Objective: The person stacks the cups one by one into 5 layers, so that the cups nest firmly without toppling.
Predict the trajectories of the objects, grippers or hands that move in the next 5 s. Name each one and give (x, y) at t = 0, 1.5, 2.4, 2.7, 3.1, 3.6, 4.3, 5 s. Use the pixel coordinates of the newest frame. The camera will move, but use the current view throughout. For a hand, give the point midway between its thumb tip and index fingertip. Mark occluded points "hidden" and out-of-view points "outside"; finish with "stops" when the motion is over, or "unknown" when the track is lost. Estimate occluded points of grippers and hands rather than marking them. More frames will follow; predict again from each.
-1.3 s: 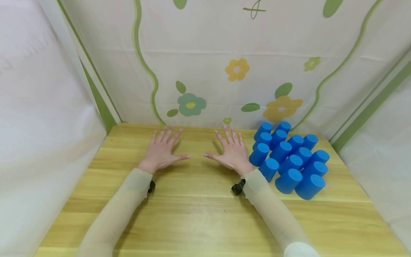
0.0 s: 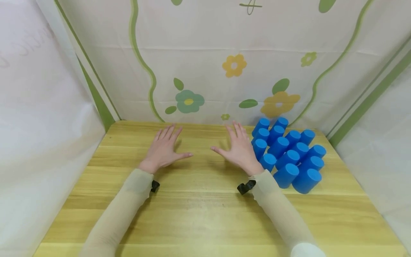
blue plastic cup: (259, 148) (259, 148) (259, 149) (252, 144) (233, 133) (207, 128) (170, 143) (155, 144)
left hand: (186, 140) (250, 139) (261, 148) (255, 142) (235, 132) (208, 127) (170, 142) (153, 143)
right hand: (219, 136) (268, 153) (270, 157) stops

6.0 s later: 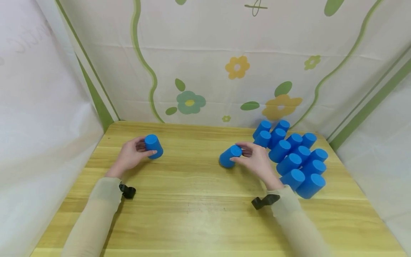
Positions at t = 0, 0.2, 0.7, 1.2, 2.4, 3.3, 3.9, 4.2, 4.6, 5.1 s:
blue plastic cup: (230, 156) (217, 155) (189, 148) (173, 144) stops
left hand: (151, 146) (151, 146) (151, 146) (151, 145) (144, 133) (181, 136) (213, 153) (225, 163) (248, 176) (276, 178)
right hand: (234, 152) (220, 150) (189, 143) (172, 139) (189, 136) (241, 129) (279, 136) (290, 141) (310, 154) (322, 168)

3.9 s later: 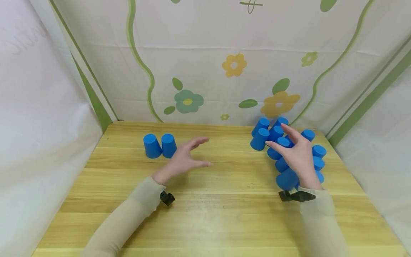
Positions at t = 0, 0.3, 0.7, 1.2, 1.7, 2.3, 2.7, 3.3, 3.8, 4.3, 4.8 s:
blue plastic cup: (286, 180) (286, 180) (286, 180) (286, 180) (291, 177) (288, 181) (283, 176) (250, 155) (224, 148) (203, 145) (189, 130)
blue plastic cup: (318, 178) (318, 178) (318, 178) (318, 178) (312, 182) (308, 183) (306, 182) stops
left hand: (210, 152) (223, 161) (246, 174) (274, 176) (292, 180) (292, 182) (287, 177) (256, 155) (227, 146) (205, 142) (191, 128)
right hand: (277, 133) (288, 138) (308, 151) (320, 165) (318, 175) (309, 178) (307, 179) (309, 179) stops

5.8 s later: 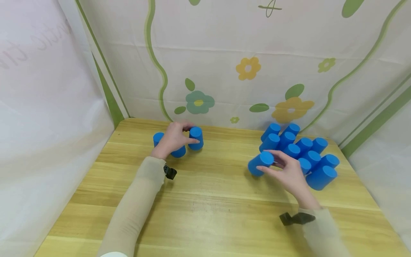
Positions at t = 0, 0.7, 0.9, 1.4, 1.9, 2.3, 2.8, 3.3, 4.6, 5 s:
blue plastic cup: (261, 163) (221, 148) (218, 148) (213, 149) (212, 148) (217, 147) stops
left hand: (197, 135) (197, 140) (196, 140) (196, 141) (196, 140) (201, 131) (216, 139) (239, 152) (271, 138) (276, 142)
right hand: (264, 160) (220, 144) (215, 143) (210, 144) (209, 144) (217, 138) (248, 136) (284, 145) (305, 161) (304, 163)

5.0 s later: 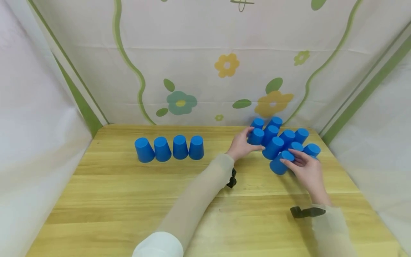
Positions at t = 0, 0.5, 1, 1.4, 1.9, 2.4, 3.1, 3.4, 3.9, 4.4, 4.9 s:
blue plastic cup: (256, 138) (260, 148) (252, 142) (240, 142) (229, 138) (216, 142) (213, 147) stops
blue plastic cup: (282, 163) (281, 163) (281, 162) (281, 163) (281, 162) (281, 162) (281, 163) (281, 163) (281, 163) (281, 163) (273, 157)
left hand: (260, 137) (265, 144) (258, 138) (247, 137) (234, 135) (221, 137) (217, 143) (216, 143) (216, 142) (218, 139) (212, 137)

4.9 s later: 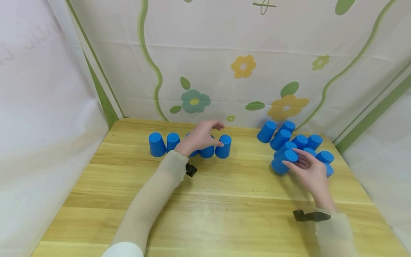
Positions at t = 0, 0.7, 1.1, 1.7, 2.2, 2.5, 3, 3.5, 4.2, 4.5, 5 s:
blue plastic cup: (284, 161) (276, 154) (259, 143) (222, 131) stops
blue plastic cup: (286, 147) (286, 147) (286, 147) (286, 147) (286, 147) (286, 147) (286, 147) (286, 147) (292, 154) (292, 161) (295, 153)
blue plastic cup: (328, 171) (328, 171) (328, 171) (328, 171) (328, 171) (328, 171) (328, 171) (328, 171) (318, 169) (313, 169) (311, 169)
left hand: (225, 137) (216, 145) (213, 160) (214, 170) (226, 171) (245, 171) (267, 168) (284, 150) (291, 156) (294, 163) (298, 154)
right hand: (292, 156) (282, 148) (264, 137) (225, 125) (231, 128) (257, 140) (313, 157) (329, 168) (321, 168) (315, 168) (315, 168)

